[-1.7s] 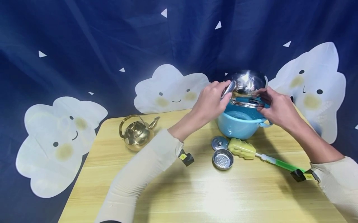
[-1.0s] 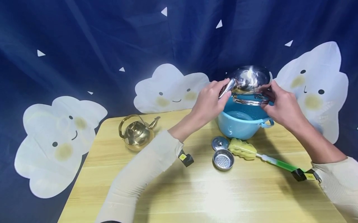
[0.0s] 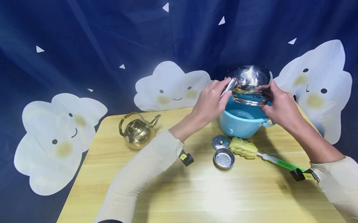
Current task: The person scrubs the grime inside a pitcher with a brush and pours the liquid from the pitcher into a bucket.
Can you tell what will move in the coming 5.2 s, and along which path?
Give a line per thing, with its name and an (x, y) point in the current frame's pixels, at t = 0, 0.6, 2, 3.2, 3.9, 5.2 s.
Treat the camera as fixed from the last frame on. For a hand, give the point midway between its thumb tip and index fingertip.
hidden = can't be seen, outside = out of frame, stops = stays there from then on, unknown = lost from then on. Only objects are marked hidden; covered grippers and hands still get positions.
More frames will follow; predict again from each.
silver teapot: (251, 83) (246, 80) (218, 89) (194, 107) (188, 119) (192, 121)
left hand: (230, 85) (220, 85) (196, 89) (172, 111) (169, 121) (174, 123)
right hand: (262, 95) (262, 84) (242, 83) (210, 103) (201, 115) (203, 118)

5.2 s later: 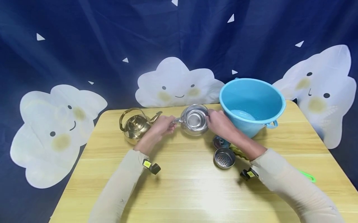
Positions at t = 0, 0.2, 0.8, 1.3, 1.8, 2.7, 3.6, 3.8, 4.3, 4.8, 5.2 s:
left hand: (176, 121) (176, 120) (177, 116) (176, 112) (176, 111) (176, 112) (173, 122) (171, 123) (164, 125) (158, 125) (152, 127)
right hand: (206, 117) (206, 117) (207, 116) (206, 114) (205, 112) (204, 111) (201, 107) (195, 107) (181, 111) (173, 112) (167, 111)

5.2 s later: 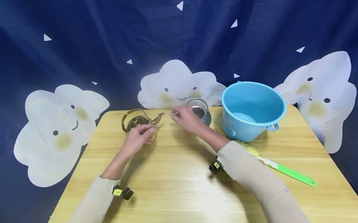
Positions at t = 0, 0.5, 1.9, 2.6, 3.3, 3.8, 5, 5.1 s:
gold teapot: (139, 127) (139, 127) (140, 130) (141, 131) (145, 134) (150, 138) (166, 144) (168, 144)
gold teapot lid: (138, 123) (138, 123) (138, 123) (139, 126) (143, 129) (147, 132) (165, 138) (166, 138)
left hand: (154, 128) (142, 130) (122, 125) (122, 126) (125, 128) (130, 132) (147, 137) (149, 137)
right hand: (169, 113) (165, 113) (159, 114) (160, 116) (164, 122) (169, 125) (188, 132) (190, 132)

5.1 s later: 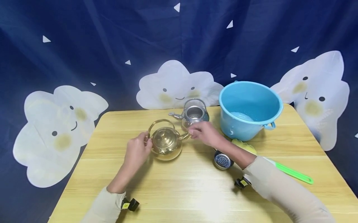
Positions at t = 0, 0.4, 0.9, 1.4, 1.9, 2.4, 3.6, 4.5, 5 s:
gold teapot: (166, 143) (171, 145) (175, 145) (178, 145) (181, 146) stops
gold teapot lid: (164, 137) (169, 138) (174, 139) (176, 139) (179, 140) stops
left hand: (147, 136) (152, 137) (157, 137) (160, 137) (162, 138) (162, 138) (174, 136) (180, 136) (179, 135)
right hand: (188, 132) (193, 133) (199, 135) (202, 135) (204, 136) (204, 136) (204, 139) stops

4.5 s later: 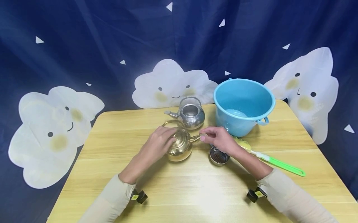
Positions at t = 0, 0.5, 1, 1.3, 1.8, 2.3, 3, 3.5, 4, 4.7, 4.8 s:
gold teapot lid: (177, 138) (177, 137) (174, 136) (169, 133) (161, 130) (153, 130) (144, 133) (143, 137) (143, 139) stops
left hand: (175, 134) (175, 133) (171, 132) (167, 129) (159, 126) (150, 125) (140, 129) (140, 134) (141, 136) (143, 137) (143, 137)

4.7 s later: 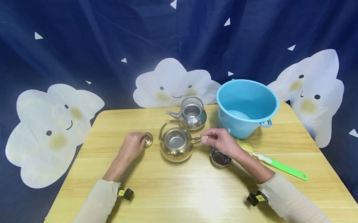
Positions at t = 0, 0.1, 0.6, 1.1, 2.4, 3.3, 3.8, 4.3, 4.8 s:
left hand: (143, 137) (143, 137) (144, 137) (145, 133) (168, 143) (179, 149) stops

